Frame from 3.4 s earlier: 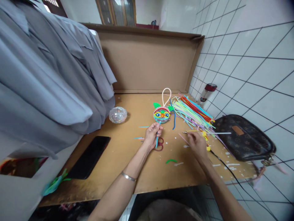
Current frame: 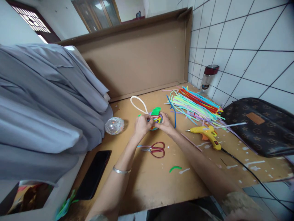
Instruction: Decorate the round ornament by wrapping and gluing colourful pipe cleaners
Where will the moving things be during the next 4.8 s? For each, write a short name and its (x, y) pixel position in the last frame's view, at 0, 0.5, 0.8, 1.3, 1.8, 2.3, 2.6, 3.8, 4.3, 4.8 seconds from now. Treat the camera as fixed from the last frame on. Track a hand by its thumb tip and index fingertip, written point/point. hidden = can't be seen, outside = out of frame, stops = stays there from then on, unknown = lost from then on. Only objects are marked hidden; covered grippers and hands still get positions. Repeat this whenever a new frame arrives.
left hand: (152, 119)/(153, 121) (151, 120)/(152, 120) (152, 120)/(154, 120) (152, 120)/(154, 121) (147, 122)/(147, 122) (141, 124)/(141, 128) (144, 122)/(145, 124) (147, 121)/(148, 124) stops
right hand: (151, 125)/(155, 114) (154, 123)/(155, 114) (155, 123)/(155, 114) (155, 118)/(157, 114) (156, 118)/(159, 114) (157, 117)/(161, 114) (157, 117)/(161, 114) (160, 117)/(163, 115) stops

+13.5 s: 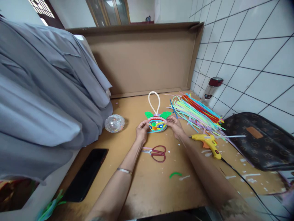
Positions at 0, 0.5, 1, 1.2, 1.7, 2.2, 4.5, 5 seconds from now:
left hand: (150, 123)/(148, 123) (150, 121)/(149, 123) (157, 123)/(147, 122) (156, 122)/(146, 122) (156, 121)/(146, 122) (156, 122)/(147, 122) stops
right hand: (164, 122)/(167, 119) (161, 123)/(165, 119) stops

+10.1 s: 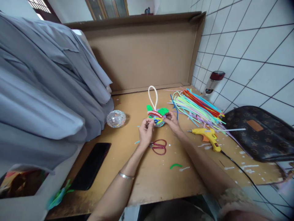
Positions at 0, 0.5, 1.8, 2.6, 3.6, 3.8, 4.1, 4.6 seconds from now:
yellow hot glue gun: (208, 134) (208, 134) (208, 131) (182, 125) stops
short light blue pipe cleaner: hidden (154, 131) (155, 140) (157, 141) stops
left hand: (154, 119)/(153, 122) (159, 124)/(158, 125) (160, 127)/(159, 129) stops
right hand: (161, 118)/(165, 114) (159, 118)/(164, 114) (205, 135)/(211, 132) (179, 129)/(183, 127) stops

